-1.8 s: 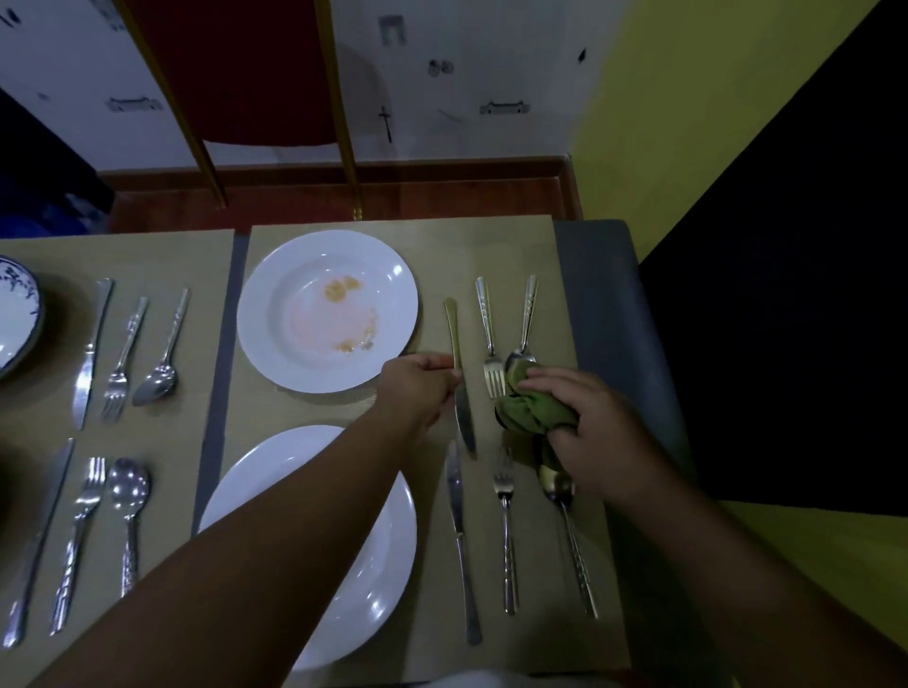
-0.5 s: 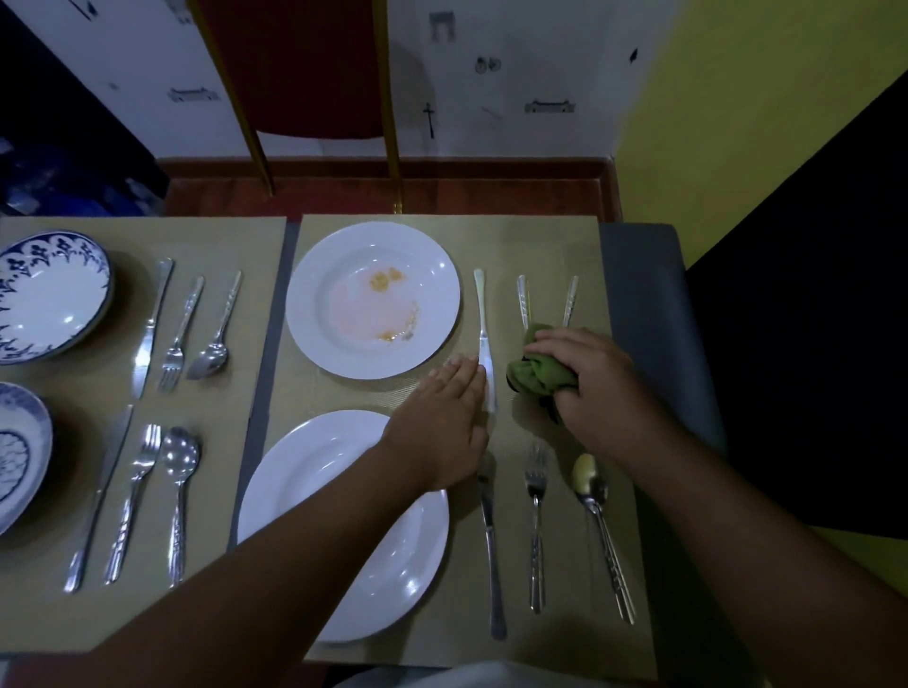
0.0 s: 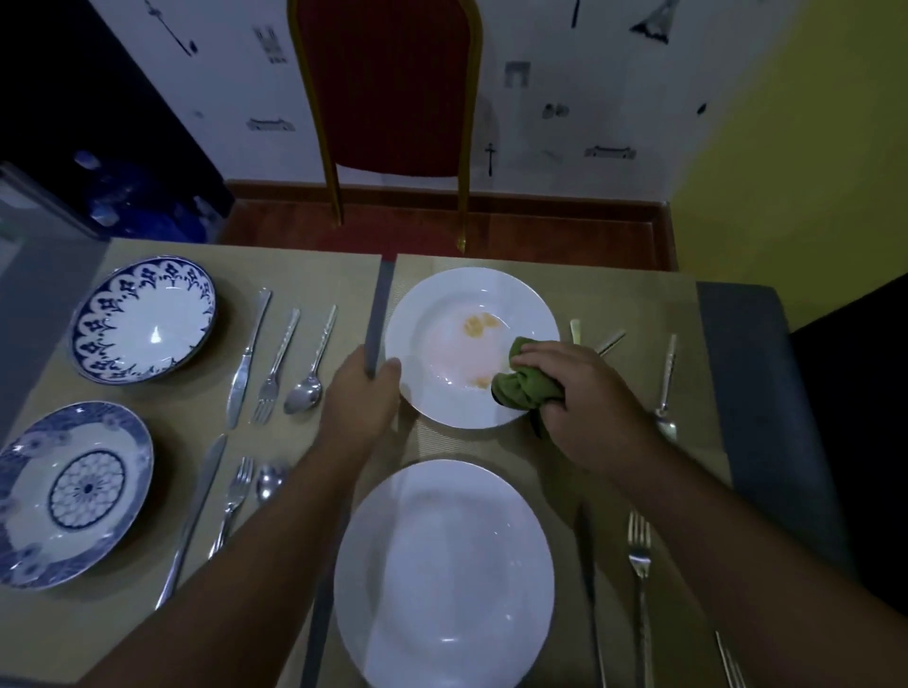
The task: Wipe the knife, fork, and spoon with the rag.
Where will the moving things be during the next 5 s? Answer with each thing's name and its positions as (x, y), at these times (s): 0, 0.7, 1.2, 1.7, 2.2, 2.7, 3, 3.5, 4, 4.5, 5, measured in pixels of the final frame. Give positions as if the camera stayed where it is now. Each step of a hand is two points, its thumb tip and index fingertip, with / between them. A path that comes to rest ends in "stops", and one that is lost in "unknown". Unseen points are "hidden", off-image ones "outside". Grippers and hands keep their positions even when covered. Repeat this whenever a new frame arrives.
green rag: (525, 386) (559, 419) (618, 441) (619, 434) (646, 426) (660, 439) (673, 446) (683, 447) (660, 446) (690, 448) (723, 454)
silver table knife: (576, 335) (576, 335) (576, 335) (576, 335) (576, 335) (606, 392) (602, 393) (583, 386) (563, 392) (586, 337) (586, 337)
silver fork: (607, 346) (607, 346) (607, 346) (607, 346) (577, 363) (617, 395) (629, 398) (652, 401) (656, 398) (656, 398) (636, 392)
left hand: (392, 359)/(387, 356) (432, 377)/(433, 361) (502, 405)/(535, 425) (486, 400)/(503, 410) (576, 444)/(558, 385) (624, 494)/(599, 424) (623, 479)/(619, 418) (630, 460)/(627, 400) (590, 473)/(589, 415) (638, 480)/(638, 415) (657, 481)/(666, 416)
right hand: (560, 404)/(519, 360) (593, 441)/(554, 388) (656, 468)/(614, 407) (654, 458)/(611, 401) (678, 453)/(643, 398) (689, 464)/(653, 411) (705, 470)/(667, 415) (717, 473)/(677, 417) (693, 471)/(653, 415) (726, 476)/(687, 416) (758, 482)/(719, 421)

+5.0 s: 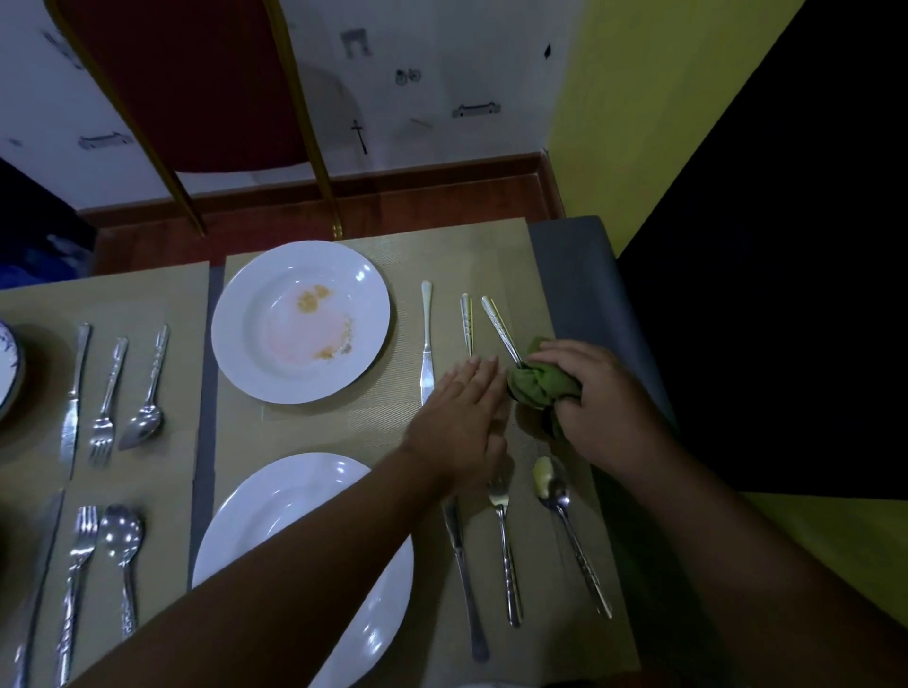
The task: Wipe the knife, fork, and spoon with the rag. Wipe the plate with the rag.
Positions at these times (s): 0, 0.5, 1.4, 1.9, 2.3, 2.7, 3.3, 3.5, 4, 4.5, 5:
green rag: (542, 384) (558, 390) (365, 354) (315, 357) (229, 476) (151, 640) outside outside (80, 610) (115, 594) (108, 641)
smaller white plate: (301, 322) (301, 322) (311, 322) (314, 341) (332, 465) (280, 539) (223, 566) (222, 567) (247, 573) (239, 577) (248, 574)
left hand: (502, 424)/(503, 360) (514, 447)/(534, 386) (221, 359)/(186, 355) (235, 384)/(244, 358) (162, 514)/(205, 474) (68, 593)/(151, 546) outside/(61, 573) outside/(63, 581) (27, 614)/(96, 567) (34, 606)/(100, 571) (49, 594)/(114, 561)
right hand: (573, 403)/(535, 355) (590, 408)/(552, 361) (396, 365)/(355, 328) (344, 369)/(293, 322) (223, 529)/(199, 419) outside/(129, 640) outside outside (73, 651)/(68, 562) (131, 630)/(94, 568) outside/(78, 606)

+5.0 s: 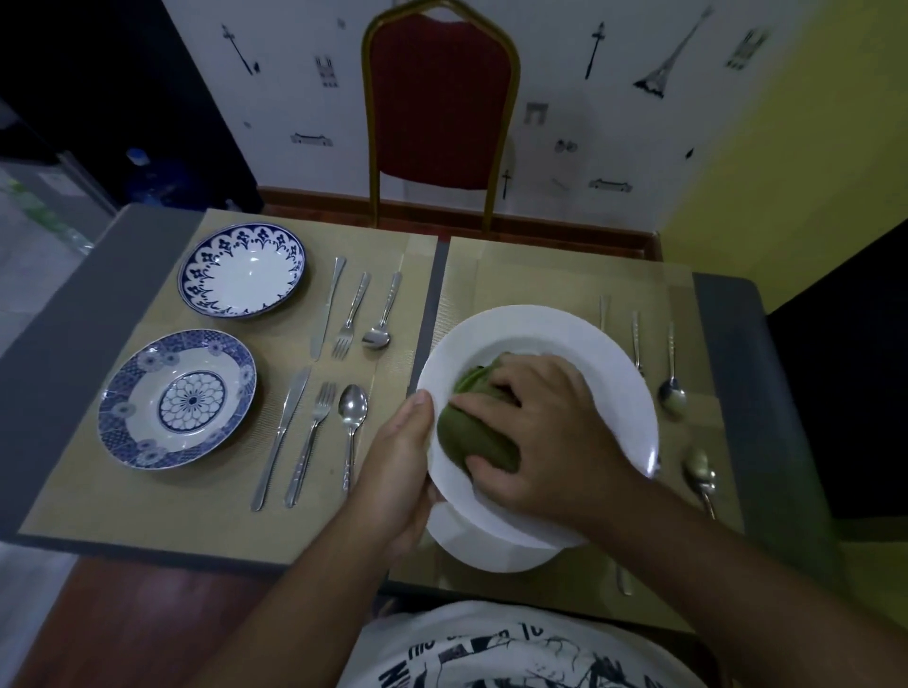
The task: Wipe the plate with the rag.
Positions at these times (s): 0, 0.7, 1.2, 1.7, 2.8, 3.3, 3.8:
green rag: (477, 423) (512, 392) (510, 411) (567, 360) (547, 319) (556, 329) (672, 420)
smaller white plate: (538, 424) (506, 396) (505, 390) (505, 353) (505, 302) stops
left hand: (422, 391)/(464, 384) (412, 378)/(445, 373) (415, 377)/(441, 370) (426, 343)/(445, 345) (425, 305)/(461, 324) (398, 300)/(443, 339) (526, 329)/(563, 373)
right hand: (468, 458)/(455, 398) (512, 417)/(506, 369) (509, 431)/(497, 396) (566, 368)/(549, 327) (545, 320)/(540, 291) (553, 332)/(549, 298) (661, 422)/(669, 381)

